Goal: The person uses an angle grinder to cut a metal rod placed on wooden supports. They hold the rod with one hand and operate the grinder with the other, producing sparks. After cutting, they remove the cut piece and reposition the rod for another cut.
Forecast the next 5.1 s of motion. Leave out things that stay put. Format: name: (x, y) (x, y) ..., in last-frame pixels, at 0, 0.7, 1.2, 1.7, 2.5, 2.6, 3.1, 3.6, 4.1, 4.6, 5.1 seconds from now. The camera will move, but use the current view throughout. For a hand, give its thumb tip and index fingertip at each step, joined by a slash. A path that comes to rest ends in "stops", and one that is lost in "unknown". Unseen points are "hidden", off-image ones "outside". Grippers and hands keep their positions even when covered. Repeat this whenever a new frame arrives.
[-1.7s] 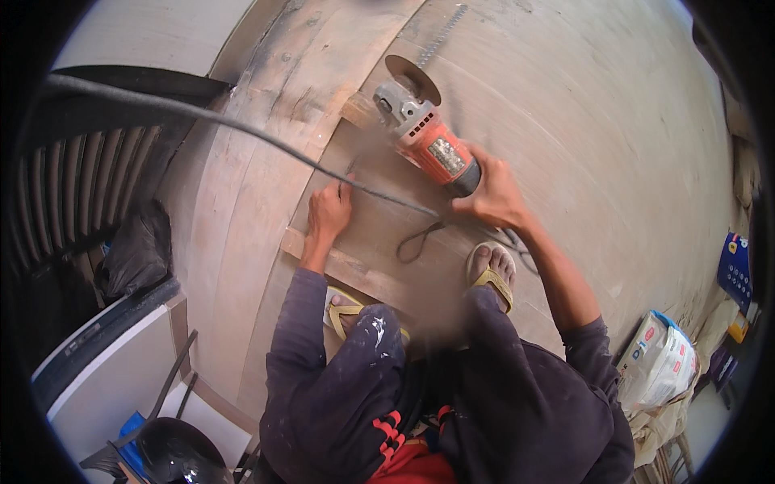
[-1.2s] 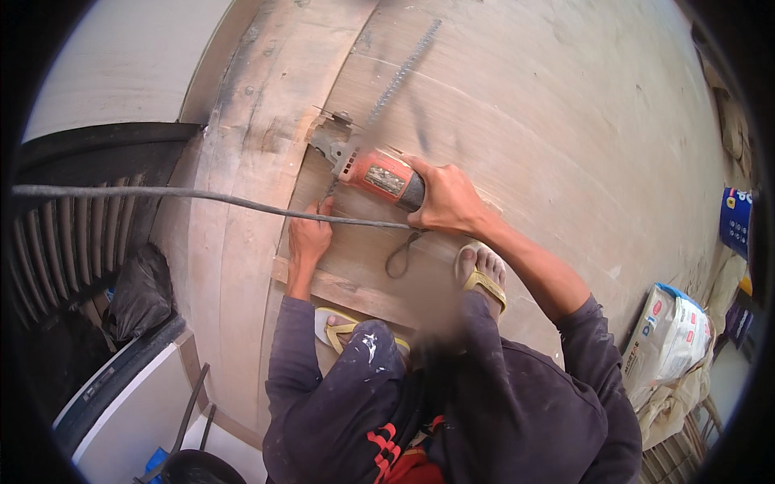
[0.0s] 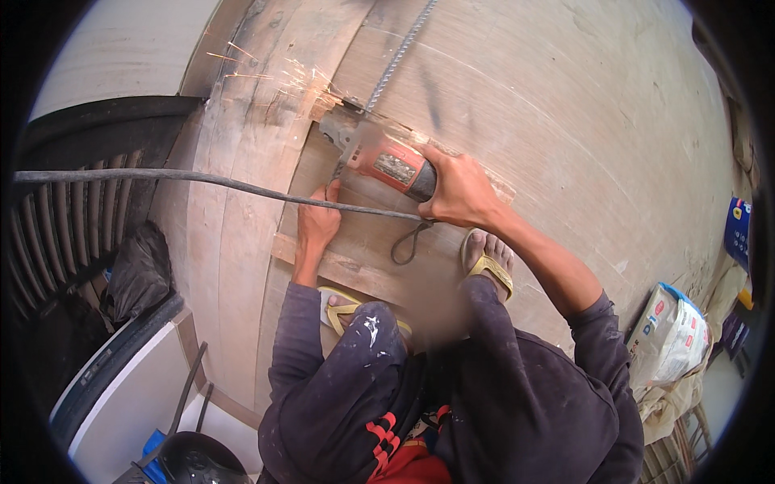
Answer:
right hand: (429, 202)/(420, 155) (430, 203)/(418, 150) (429, 202)/(421, 157) (428, 201)/(428, 166) (428, 200)/(428, 165) (429, 199)/(429, 165) (424, 198)/(431, 167) (424, 199)/(428, 166) (425, 198)/(426, 166) stops

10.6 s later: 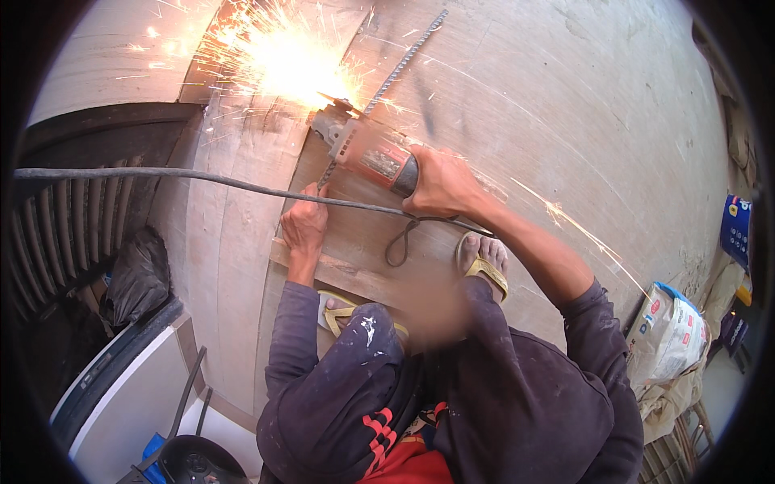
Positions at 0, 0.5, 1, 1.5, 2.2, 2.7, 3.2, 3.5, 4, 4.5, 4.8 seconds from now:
orange angle grinder: (366, 150) (367, 150) (365, 150) (366, 159) (367, 165) (368, 164) (367, 162) (367, 161) (366, 160) (367, 158) (370, 168)
ribbed steel rod: (379, 94) (380, 98) (380, 97) (375, 92) (369, 96) (368, 99) (369, 96) (369, 95) (368, 94) (371, 92) (362, 99)
left hand: (323, 189)/(315, 190) (325, 189)/(314, 184) (324, 187)/(315, 185) (325, 188)/(320, 193) (324, 195)/(322, 202) (327, 192)/(323, 205) (326, 191)/(323, 202) (327, 190)/(324, 201) (326, 190)/(325, 197) stops
right hand: (413, 198)/(414, 164) (415, 197)/(413, 164) (414, 197)/(412, 163) (415, 204)/(412, 167) (420, 208)/(410, 168) (419, 203)/(416, 176) (419, 203)/(415, 175) (419, 203)/(414, 173) (418, 205)/(407, 168) (417, 201)/(414, 172) (426, 208)/(417, 173)

